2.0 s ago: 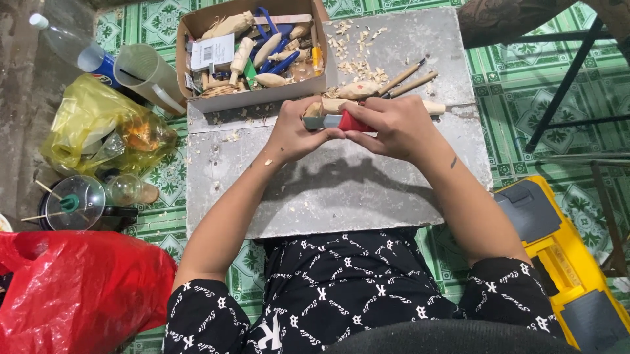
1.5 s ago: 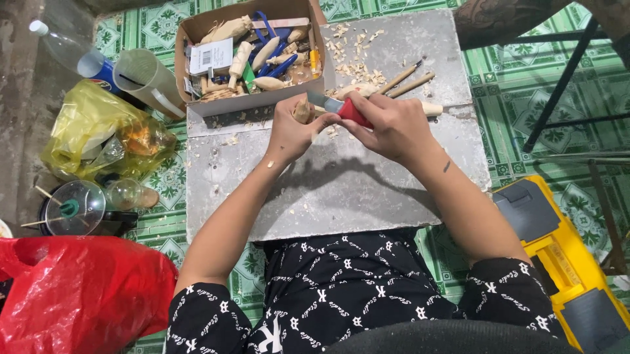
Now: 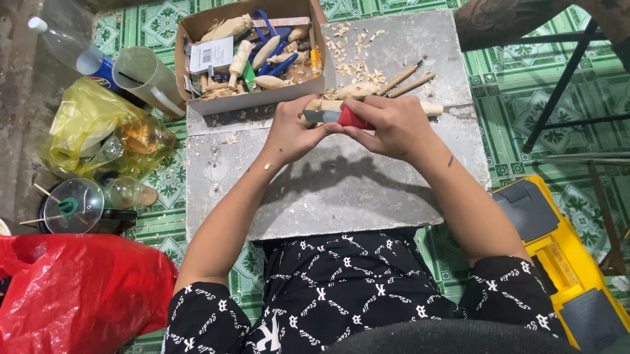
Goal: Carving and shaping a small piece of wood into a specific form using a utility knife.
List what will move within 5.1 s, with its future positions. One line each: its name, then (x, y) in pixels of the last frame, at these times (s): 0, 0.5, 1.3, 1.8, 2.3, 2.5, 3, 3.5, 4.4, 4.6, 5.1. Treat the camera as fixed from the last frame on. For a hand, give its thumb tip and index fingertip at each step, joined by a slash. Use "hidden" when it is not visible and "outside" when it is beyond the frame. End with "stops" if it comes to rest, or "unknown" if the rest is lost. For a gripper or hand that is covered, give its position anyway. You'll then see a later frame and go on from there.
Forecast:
red-handled utility knife: (349, 117) (350, 113) (362, 100) (355, 108) (355, 110) (355, 112) (357, 107) (353, 120) stops
left hand: (346, 124)/(317, 123) (347, 117)/(314, 122) (325, 110)/(319, 95) (325, 114)/(314, 87) (333, 124)/(317, 118) (328, 117)/(327, 109) (335, 115)/(331, 114) (347, 127)/(326, 123) (349, 122)/(327, 117) (351, 131)/(328, 123) (351, 129)/(320, 128)
right hand: (344, 126)/(343, 104) (346, 121)/(347, 98) (353, 109)/(360, 91) (350, 118)/(354, 100) (350, 120)/(354, 102) (349, 123)/(351, 104) (350, 119)/(352, 98) (349, 130)/(347, 110) (350, 126)/(349, 101) (350, 131)/(346, 108) (350, 127)/(348, 101)

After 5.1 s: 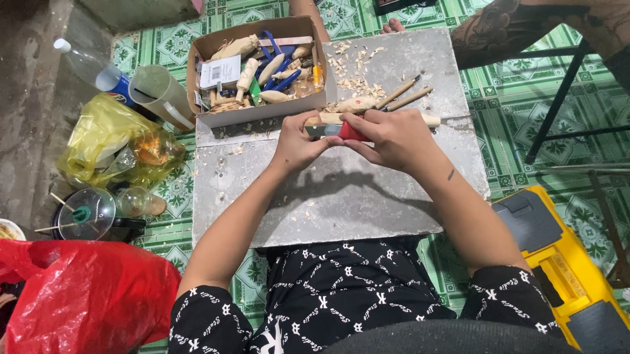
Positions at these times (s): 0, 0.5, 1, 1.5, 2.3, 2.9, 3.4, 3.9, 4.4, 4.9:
left hand: (346, 140)/(318, 140) (343, 134)/(319, 132) (343, 147)/(323, 140) (345, 139)/(316, 136) (345, 132)/(322, 125) (345, 138)/(320, 138) (340, 129)/(322, 126) (349, 138)/(324, 134) (341, 121)/(317, 134) (345, 136)/(330, 128)
right hand: (345, 138)/(343, 115) (344, 136)/(344, 113) (342, 147)/(332, 123) (344, 137)/(339, 112) (344, 136)/(340, 110) (346, 137)/(343, 113) (344, 133)/(341, 110) (344, 138)/(339, 116) (347, 125)/(348, 102) (345, 137)/(341, 114)

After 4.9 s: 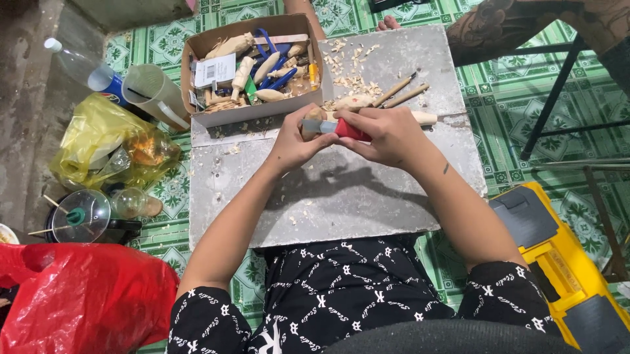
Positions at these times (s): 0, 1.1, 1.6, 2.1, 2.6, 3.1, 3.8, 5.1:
red-handled utility knife: (346, 129) (350, 125) (348, 129) (351, 123) (348, 135) (347, 131) (358, 110) (397, 174)
small carved wood piece: (312, 122) (305, 126) (310, 128) (306, 126) (314, 126) (311, 124) (332, 150) (282, 181)
left hand: (341, 136)/(327, 129) (339, 126)/(317, 135) (338, 132)/(321, 134) (344, 129)/(317, 139) (345, 142)/(325, 142) (345, 139)/(318, 144) (348, 157)/(341, 157) (208, 182)/(237, 203)
right hand: (341, 137)/(337, 115) (342, 131)/(342, 109) (341, 137)/(341, 113) (342, 131)/(342, 109) (342, 144)/(336, 121) (342, 137)/(338, 115) (353, 121)/(351, 94) (480, 164)/(446, 203)

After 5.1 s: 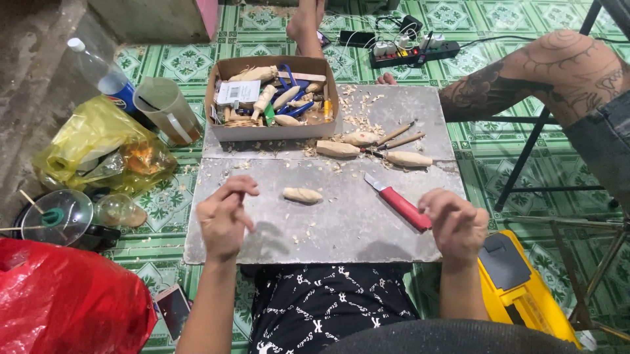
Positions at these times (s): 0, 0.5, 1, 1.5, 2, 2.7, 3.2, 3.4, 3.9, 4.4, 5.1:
small gray folding table: (327, 169) (327, 169) (327, 169) (327, 169) (327, 169) (330, 163) (324, 141) (327, 131) (327, 101) (323, 97) (319, 92)
left hand: (236, 192)/(258, 216) (174, 228)/(191, 209) (197, 226)/(209, 220) (194, 229)/(199, 219) (199, 242)/(208, 254) (220, 238)/(235, 233) (220, 195)/(235, 203) (230, 183)/(243, 191) (239, 145)/(249, 152) (243, 146)/(250, 150) (257, 206)/(254, 195)
right hand: (475, 207)/(443, 241) (484, 214)/(469, 252) (518, 223)/(534, 234) (486, 222)/(482, 221) (442, 245)/(428, 245) (457, 237)/(446, 236) (443, 191)/(425, 200) (445, 177)/(426, 186) (436, 144)/(420, 150) (426, 149)/(414, 148) (378, 227)/(376, 218)

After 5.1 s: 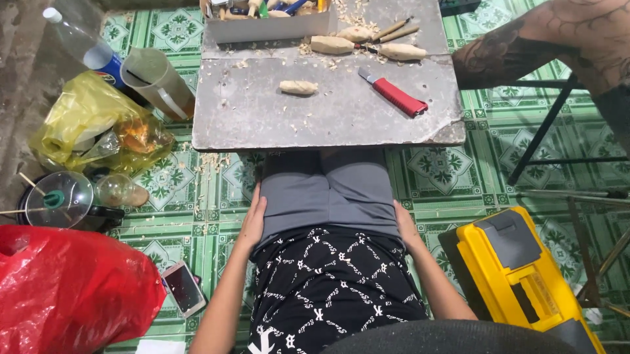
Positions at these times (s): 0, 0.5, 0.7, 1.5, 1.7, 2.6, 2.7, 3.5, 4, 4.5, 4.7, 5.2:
small gray folding table: (327, 64) (327, 64) (327, 64) (327, 64) (327, 64) (327, 64) (327, 64) (315, 67) (319, 55) (319, 55) (317, 55) (311, 55)
left hand: (263, 194)/(260, 182) (254, 264)/(258, 248) (255, 271)/(257, 259) (254, 272)/(253, 251) (256, 269)/(254, 247) (256, 263)/(257, 244) (257, 261)/(257, 244) (170, 131)/(169, 121) (188, 96)/(185, 84) stops
right hand: (390, 209)/(388, 199) (404, 238)/(397, 223) (403, 244)/(404, 221) (397, 244)/(399, 223) (393, 248)/(393, 225) (391, 240)/(394, 219) (394, 239)/(397, 219) (419, 119)/(422, 102) (418, 110)/(418, 93) (416, 107)/(417, 85) (413, 102)/(414, 80) (407, 93)/(408, 75)

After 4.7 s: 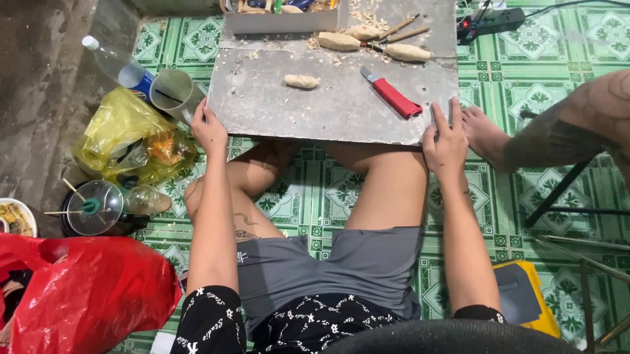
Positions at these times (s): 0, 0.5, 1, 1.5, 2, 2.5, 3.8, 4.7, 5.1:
red-handled utility knife: (391, 93) (391, 93) (391, 93) (391, 93) (391, 93) (391, 93) (391, 93) (375, 90) (349, 79)
small gray folding table: (336, 60) (330, 59) (325, 53) (323, 58) (329, 62) (327, 56) (324, 70) stops
left hand: (205, 107)/(206, 96) (201, 104)/(203, 96) (204, 97)/(206, 94) (202, 98)/(206, 103) (205, 101)/(205, 112) (203, 94)/(209, 111) (202, 128)/(206, 139) (284, 109)/(283, 86) (304, 105)/(297, 85)
right hand: (428, 126)/(433, 103) (424, 114)/(428, 93) (422, 103)/(430, 83) (424, 108)/(439, 87) (432, 110)/(440, 89) (440, 112)/(443, 93) (453, 134)/(457, 111) (384, 122)/(388, 100) (361, 117)/(364, 92)

